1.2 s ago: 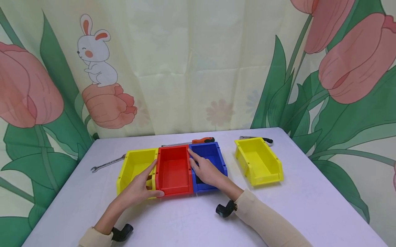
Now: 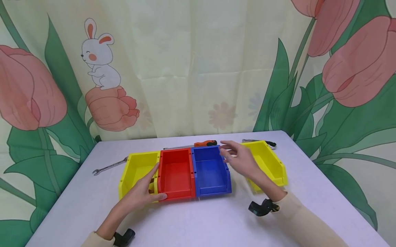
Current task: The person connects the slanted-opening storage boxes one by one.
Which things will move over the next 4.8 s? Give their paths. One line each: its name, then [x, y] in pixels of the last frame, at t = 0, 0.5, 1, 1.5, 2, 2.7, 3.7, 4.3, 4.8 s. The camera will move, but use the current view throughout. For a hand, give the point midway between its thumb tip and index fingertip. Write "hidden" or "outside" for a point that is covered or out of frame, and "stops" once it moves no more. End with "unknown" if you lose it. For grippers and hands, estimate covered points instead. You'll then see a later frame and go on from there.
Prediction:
yellow slanted-opening storage box: [265, 163] [265, 163] [262, 165] [261, 165] [257, 162] [247, 159] [247, 160] stops
right hand: [222, 147] [272, 147] [275, 158] [276, 161] [272, 158] [264, 154] [263, 156] stops

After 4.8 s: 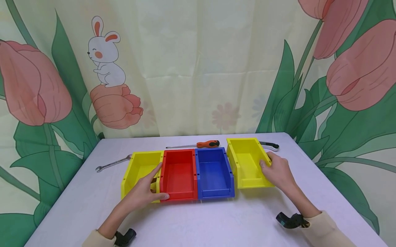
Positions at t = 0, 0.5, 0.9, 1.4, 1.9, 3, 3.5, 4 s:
right hand: [265, 159] [265, 161] [264, 164] [262, 161] [241, 153] [231, 154] stops

